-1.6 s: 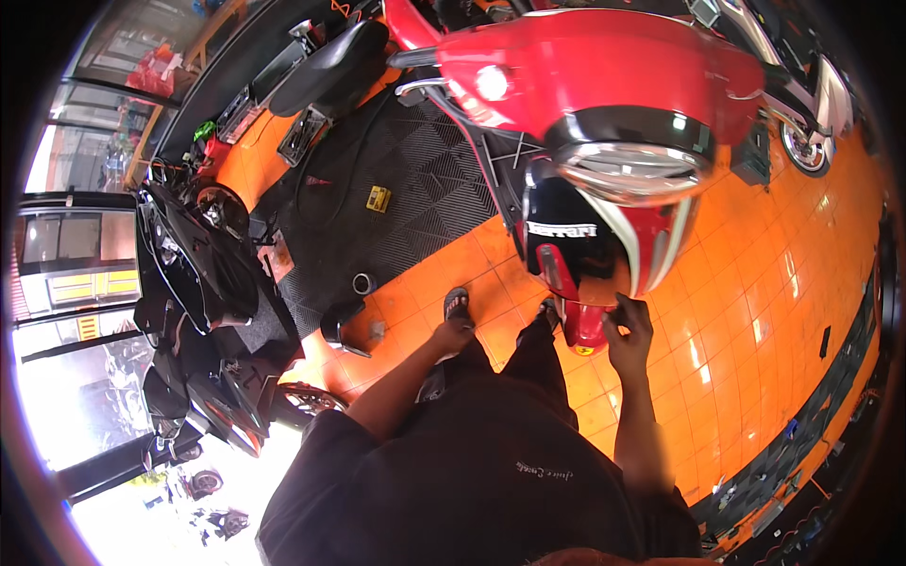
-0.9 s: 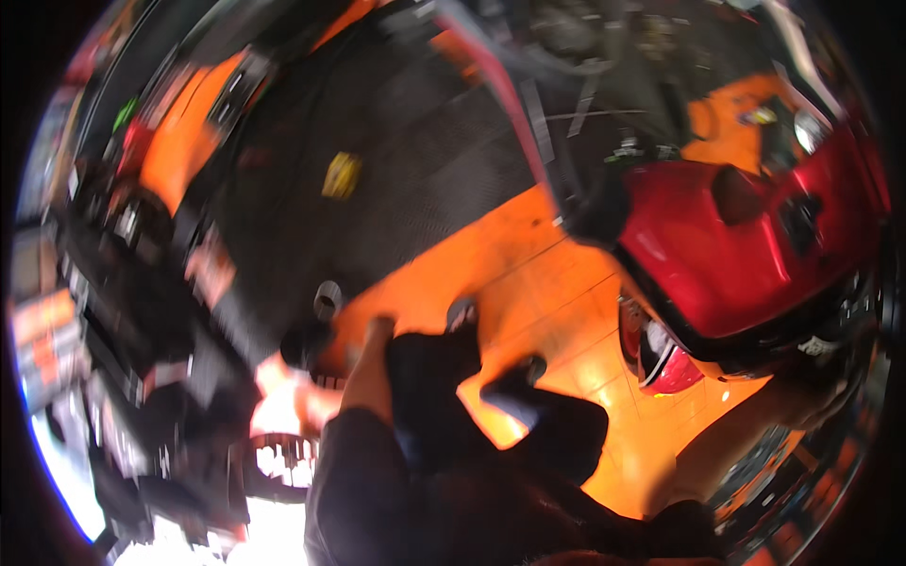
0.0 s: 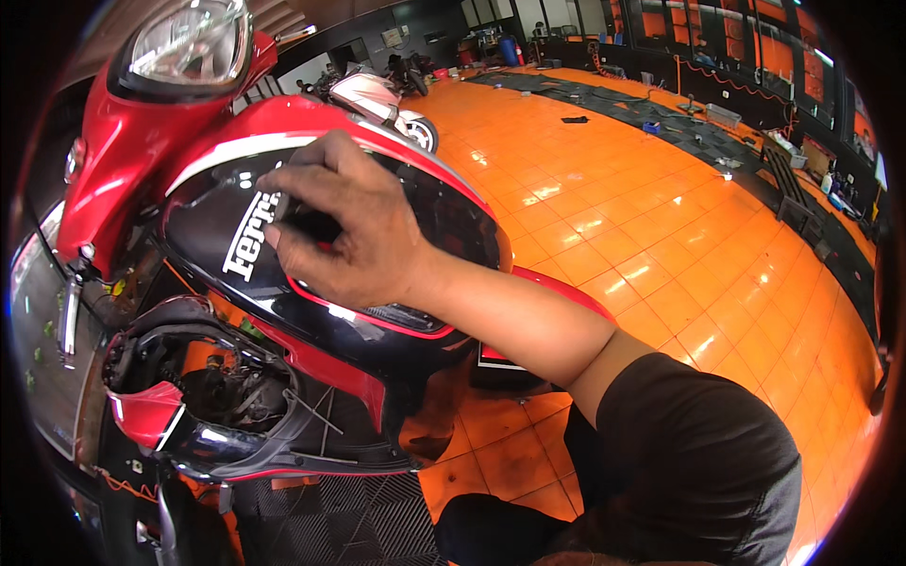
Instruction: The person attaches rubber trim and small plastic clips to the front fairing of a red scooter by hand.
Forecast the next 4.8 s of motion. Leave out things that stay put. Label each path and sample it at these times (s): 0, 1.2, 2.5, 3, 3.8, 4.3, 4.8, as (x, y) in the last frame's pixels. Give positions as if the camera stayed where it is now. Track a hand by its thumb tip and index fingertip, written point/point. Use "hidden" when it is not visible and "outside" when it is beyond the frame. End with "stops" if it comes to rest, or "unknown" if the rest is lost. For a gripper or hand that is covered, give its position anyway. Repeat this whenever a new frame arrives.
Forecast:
left hand: (404, 549)/(406, 551) (524, 476)/(516, 470) (464, 527)/(460, 525) outside (495, 525)/(481, 517) (531, 510)/(532, 509) (533, 516)/(524, 514)
right hand: (280, 232)/(272, 178) (544, 484)/(533, 474) (566, 357)/(563, 345) (523, 249)/(523, 242) (504, 478)/(489, 467) (536, 498)/(527, 497) (536, 507)/(530, 502)

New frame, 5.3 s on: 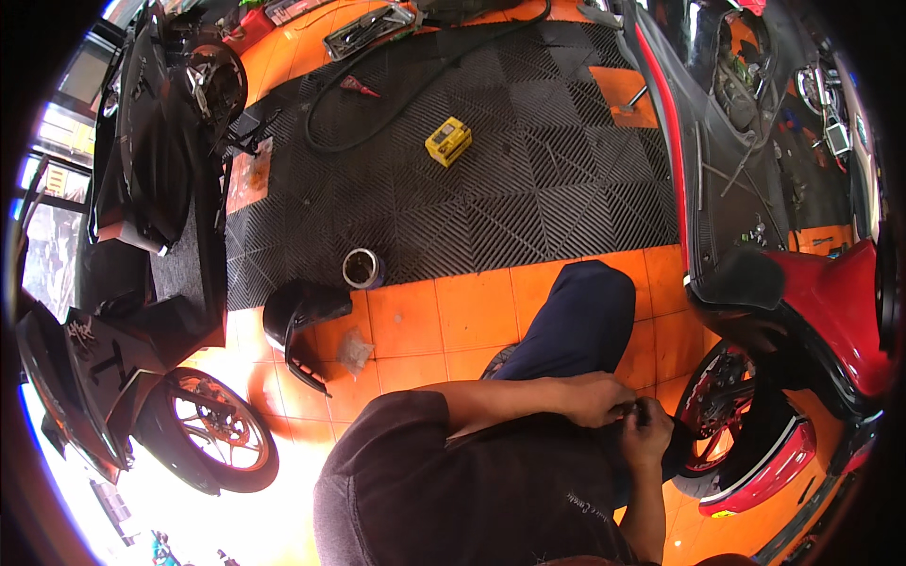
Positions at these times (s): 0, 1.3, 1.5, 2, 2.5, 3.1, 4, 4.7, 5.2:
small round chrome emblem: (636, 409) (635, 402) (639, 406) (661, 406) (667, 408) (638, 414) (652, 412) (663, 421) (662, 424)
left hand: (621, 418)/(618, 412) (630, 398)/(624, 392) (630, 413)/(625, 404) (562, 278)/(563, 252) (668, 403)/(658, 393) (642, 407)/(638, 402) (652, 407)/(657, 393) (660, 420)/(667, 408) (664, 419)/(669, 407)
right hand: (632, 409)/(637, 402) (635, 415)/(638, 411) (635, 410)/(637, 408) (656, 408)/(655, 399) (662, 420)/(667, 409) (638, 427)/(640, 412) (651, 422)/(650, 414) (660, 437)/(658, 422) (659, 440)/(661, 425)

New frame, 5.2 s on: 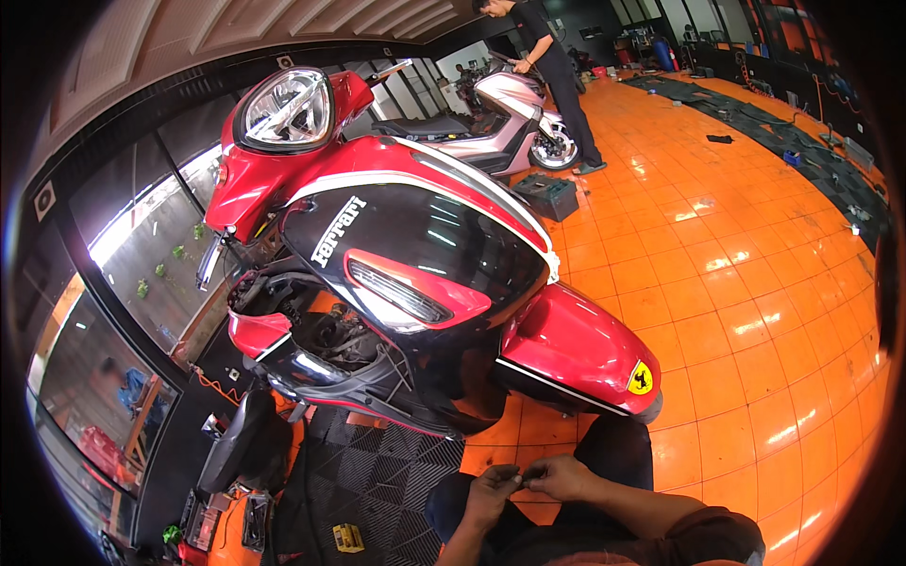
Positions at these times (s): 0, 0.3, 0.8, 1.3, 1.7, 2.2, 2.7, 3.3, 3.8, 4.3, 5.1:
small round chrome emblem: (522, 478) (526, 482) (529, 488) (525, 481) (529, 474) (485, 280) (410, 139) stops
left hand: (518, 477)/(517, 469) (522, 483)/(526, 476) (523, 487)/(529, 485) (515, 480)/(529, 480) (519, 467)/(527, 471) (471, 300)/(467, 292) (386, 206)/(379, 197) (388, 205)/(385, 199) (389, 204)/(386, 201) stops
right hand: (526, 485)/(525, 479) (526, 482)/(526, 480) (526, 482)/(527, 483) (524, 480)/(523, 474) (531, 475)/(533, 467) (488, 290)/(491, 277) (412, 138)/(417, 137) (404, 141)/(410, 137) stops

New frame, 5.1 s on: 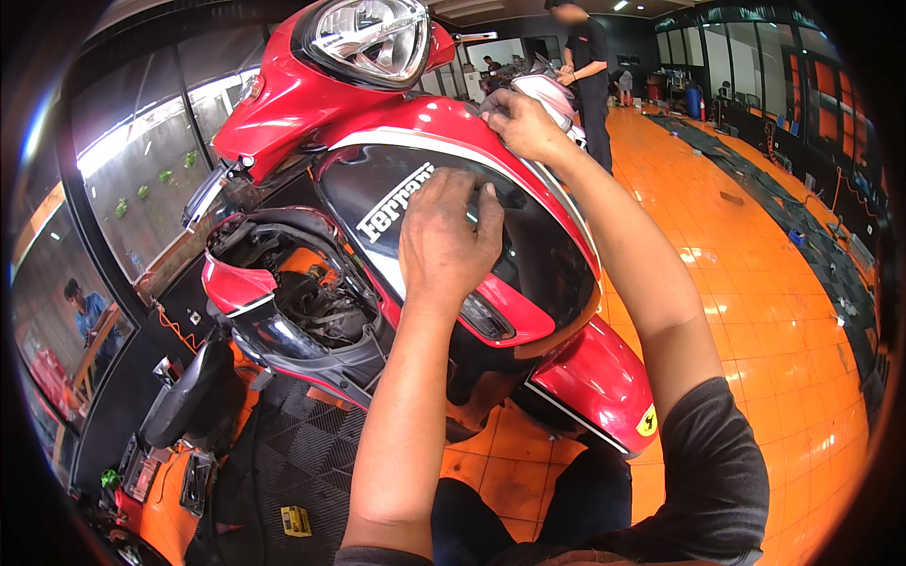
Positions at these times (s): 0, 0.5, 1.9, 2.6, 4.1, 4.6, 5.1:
small round chrome emblem: (484, 112) (482, 111) (489, 110) (483, 112) (493, 116) (512, 114) (532, 112)
left hand: (485, 190)/(482, 186) (488, 190)/(481, 185) (492, 194)/(488, 192) (496, 199)/(488, 195) (496, 198)/(490, 195) (517, 201)/(509, 196) (518, 224)/(507, 220)
right hand: (485, 116)/(486, 111) (487, 117)/(484, 111) (486, 111)/(491, 109) (485, 117)/(485, 111) (499, 121)/(491, 107) (530, 102)/(530, 107) (529, 113)/(524, 105)

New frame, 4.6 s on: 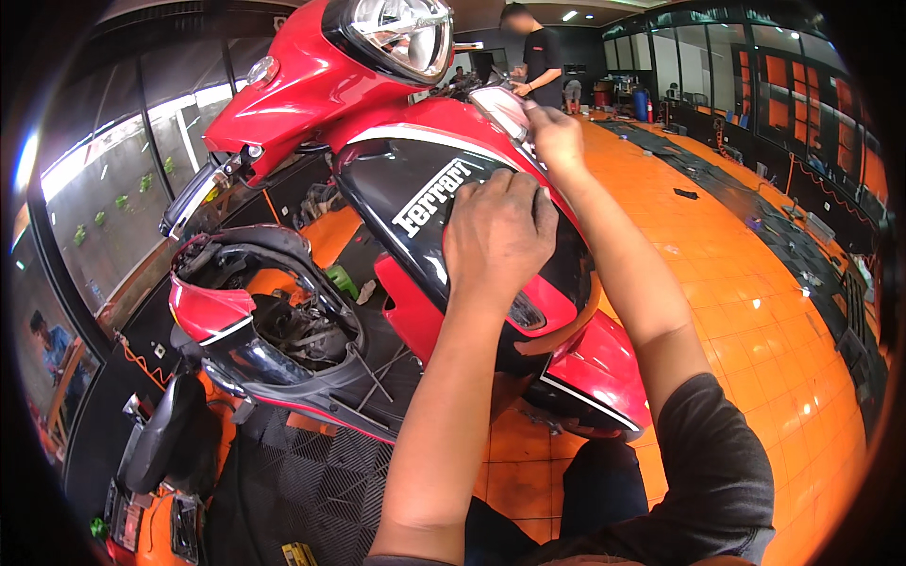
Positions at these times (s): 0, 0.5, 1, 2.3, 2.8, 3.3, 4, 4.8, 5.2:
small round chrome emblem: (509, 119) (527, 117) (476, 119) (487, 120) (491, 124) (488, 124) (485, 127) stops
left hand: (541, 196)/(530, 191) (540, 217)/(529, 215) (523, 215)/(515, 210) (479, 116)/(463, 133) (482, 123)/(465, 131) (487, 137)/(464, 139) (481, 139)/(460, 139) (479, 122)/(462, 138) (478, 132)/(466, 132)
right hand: (525, 108)/(522, 112) (526, 118)/(518, 110) (482, 127)/(472, 115) (494, 145)/(506, 107) (501, 141)/(505, 111) (503, 133)/(499, 107) (503, 144)/(499, 110) (498, 153)/(502, 119) (495, 152)/(501, 123)

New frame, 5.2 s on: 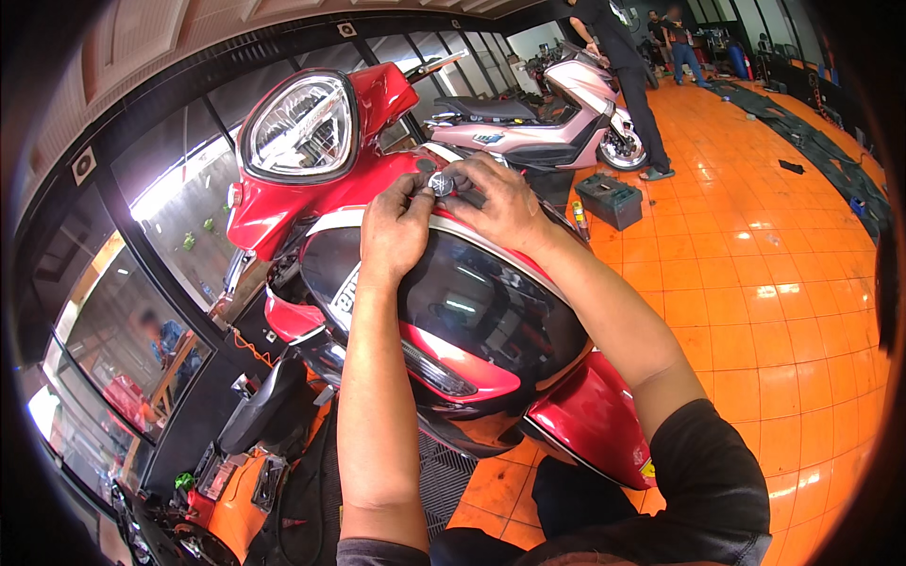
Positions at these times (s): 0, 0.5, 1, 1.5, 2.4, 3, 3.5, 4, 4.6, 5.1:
small round chrome emblem: (440, 184) (441, 186) (448, 171) (436, 160) (432, 159) (427, 161) (426, 171) (422, 179) (442, 157) (436, 153)
left hand: (425, 189)/(426, 185) (427, 191)/(424, 177) (420, 184)/(413, 168) (355, 187)/(357, 170) (359, 186)/(362, 172) (359, 189)/(365, 175) (418, 180)/(419, 179) (403, 179)/(407, 183) (350, 184)/(359, 174) (355, 182)/(365, 174)
right hand: (450, 204)/(449, 172) (448, 207)/(445, 172) (453, 190)/(450, 159) (445, 169)/(439, 153) (440, 169)/(441, 154) (435, 174)/(428, 151) (431, 192)/(431, 162) (437, 201)/(428, 179) (444, 155)/(448, 154) (437, 154)/(444, 153)

